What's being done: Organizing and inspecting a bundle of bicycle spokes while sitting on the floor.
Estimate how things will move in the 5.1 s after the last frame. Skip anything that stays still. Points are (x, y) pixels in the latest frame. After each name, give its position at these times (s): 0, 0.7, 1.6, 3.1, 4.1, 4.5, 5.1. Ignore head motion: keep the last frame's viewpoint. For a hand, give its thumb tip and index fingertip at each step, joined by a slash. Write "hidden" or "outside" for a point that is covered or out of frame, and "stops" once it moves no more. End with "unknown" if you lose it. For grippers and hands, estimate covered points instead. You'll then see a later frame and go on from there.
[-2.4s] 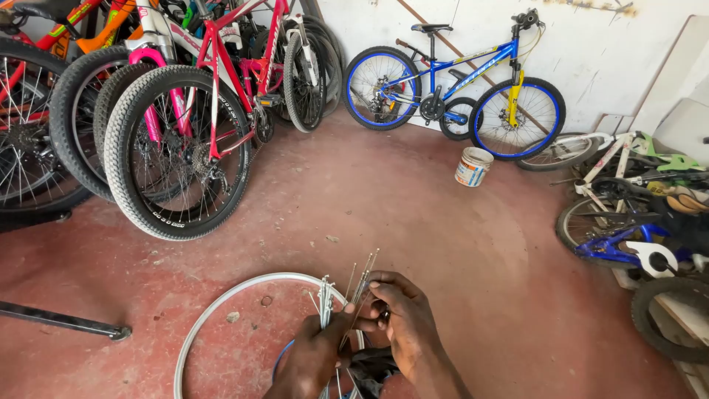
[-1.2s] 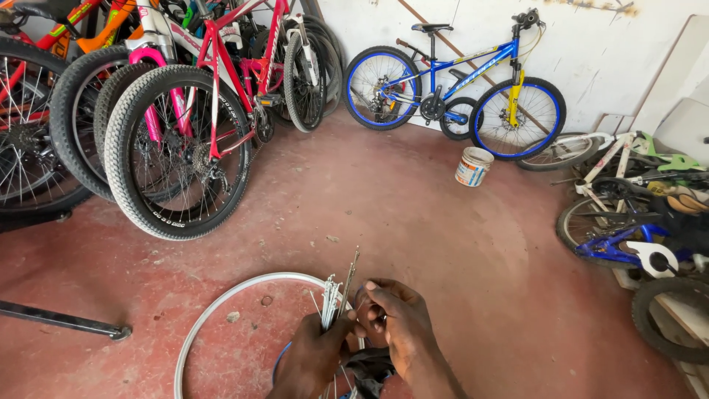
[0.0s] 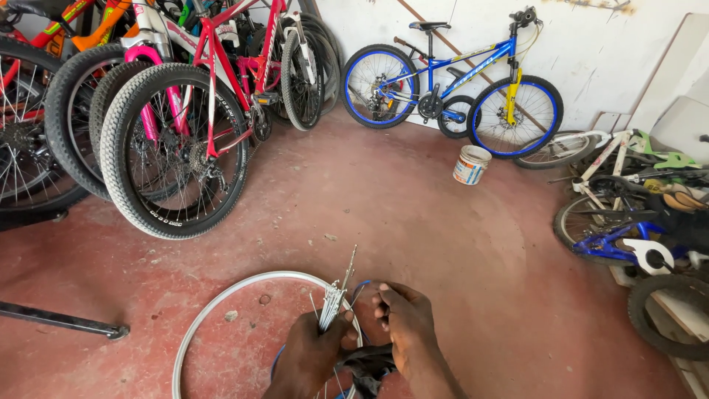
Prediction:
right hand: (386, 291)/(377, 288) (375, 289)/(370, 282) (371, 290)/(365, 285) (372, 286)/(373, 287) (377, 279)/(375, 285) stops

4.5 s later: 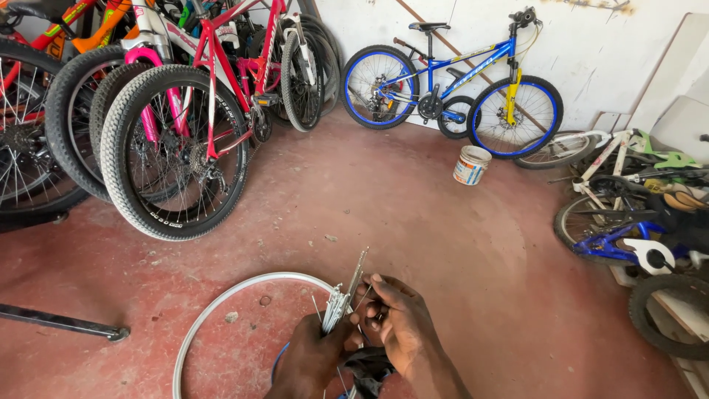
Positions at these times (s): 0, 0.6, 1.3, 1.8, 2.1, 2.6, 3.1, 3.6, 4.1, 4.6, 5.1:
right hand: (377, 280)/(367, 280) (373, 279)/(372, 285) (376, 279)/(369, 284) (374, 278)/(370, 286) (375, 280)/(369, 283) (375, 275)/(374, 283) (379, 272)/(368, 282) (375, 277)/(373, 281) (395, 295)/(385, 289) (376, 278)/(365, 278) (380, 271)/(382, 290)

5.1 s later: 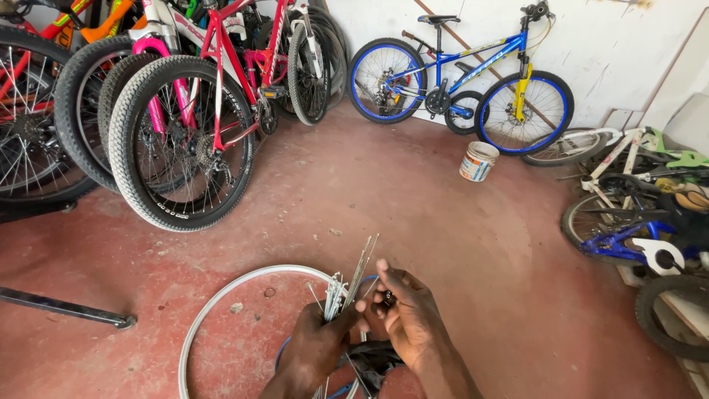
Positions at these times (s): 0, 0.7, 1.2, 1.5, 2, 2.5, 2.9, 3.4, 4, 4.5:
bundle of silver bicycle spokes: (333, 313) (333, 313) (331, 312) (331, 314) (329, 314) (309, 318) (317, 322) (307, 313) (324, 310) (331, 315)
left hand: (360, 306)/(361, 334) (360, 306)/(360, 331) (359, 298)/(359, 332) (356, 300)/(359, 333) (352, 297)/(355, 327) (315, 272)/(328, 299) (321, 281)/(326, 299) (312, 281)/(322, 302) (341, 296)/(338, 321) (345, 299)/(345, 325)
right hand: (386, 267)/(388, 285) (382, 270)/(382, 275) (382, 266)/(372, 270) (392, 260)/(373, 268) (373, 279)/(360, 295) (329, 338)/(326, 331) (327, 334)/(327, 332) (314, 323)/(318, 325) (355, 283)/(354, 289) (364, 281)/(354, 285)

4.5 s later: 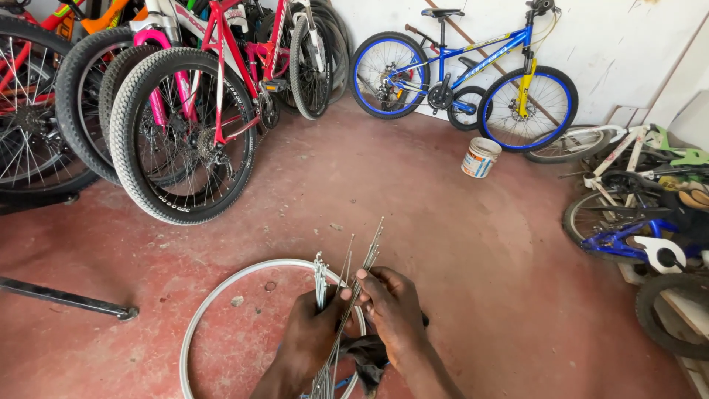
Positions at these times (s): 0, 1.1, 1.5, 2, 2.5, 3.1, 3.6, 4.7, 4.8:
left hand: (346, 294)/(346, 320) (336, 290)/(345, 315) (347, 294)/(357, 312) (347, 291)/(354, 312) (341, 288)/(351, 311) (342, 288)/(351, 316) (353, 295)/(356, 313) (351, 292)/(368, 312) (360, 301)/(362, 319)

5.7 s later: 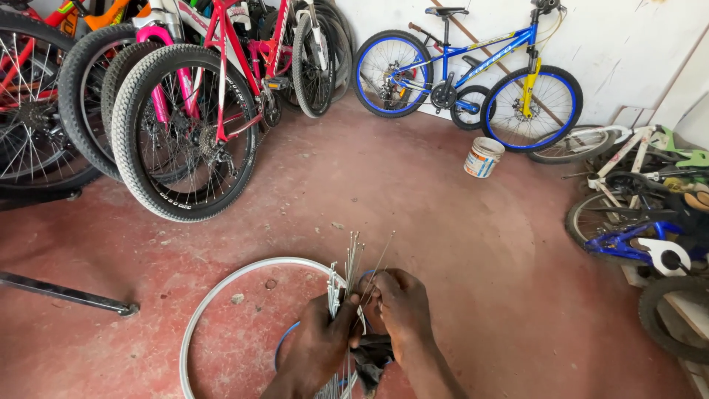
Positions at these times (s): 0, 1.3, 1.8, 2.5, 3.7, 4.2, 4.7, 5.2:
bundle of silver bicycle spokes: (340, 317) (333, 313) (328, 314) (329, 315) (337, 312) (328, 313) (335, 310) (301, 308)
left hand: (354, 300)/(359, 331) (356, 290)/(362, 315) (341, 288)/(353, 301) (346, 295)/(356, 312) (352, 297)/(353, 298) (346, 286)/(354, 299) (355, 292)/(363, 294) (304, 270)/(318, 284)
right hand: (380, 283)/(368, 287) (369, 280)/(360, 275) (368, 276)/(359, 275) (368, 279)/(354, 276) (367, 280)/(358, 276) (364, 277)/(358, 279) (358, 284)/(354, 284) (397, 272)/(390, 264)

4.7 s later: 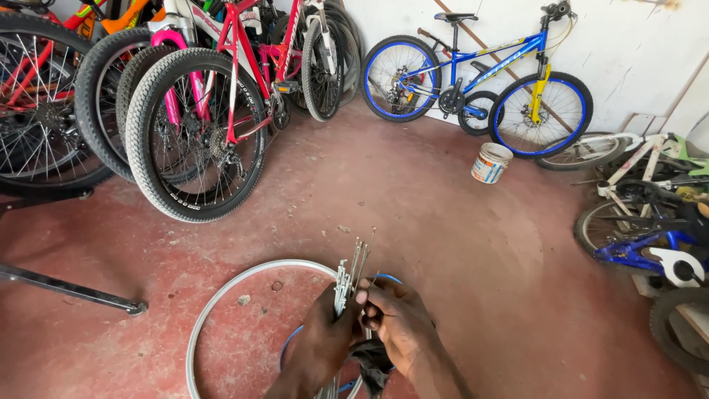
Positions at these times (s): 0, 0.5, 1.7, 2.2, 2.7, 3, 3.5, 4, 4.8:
bundle of silver bicycle spokes: (342, 313) (308, 310) (336, 316) (336, 316) (332, 322) (309, 319) (296, 311) (298, 309) (330, 316)
few thin silver spokes: hidden (371, 318) (391, 327) (393, 327) (383, 338) (400, 341) (418, 324) (411, 299) (364, 332)
left hand: (362, 296)/(370, 297) (312, 272)/(326, 286) (361, 293)/(368, 311) (356, 284)/(364, 306) (339, 281)/(352, 300) (299, 272)/(315, 280) (249, 264)/(266, 269) (275, 260)/(294, 272) (363, 303)/(374, 311)
right hand: (365, 287)/(361, 287) (404, 276)/(397, 268) (378, 275)/(373, 279) (389, 265)/(377, 272) (404, 272)/(394, 275) (462, 273)/(454, 275) (496, 298)/(483, 293) (456, 304)/(456, 300) (378, 282)/(369, 288)

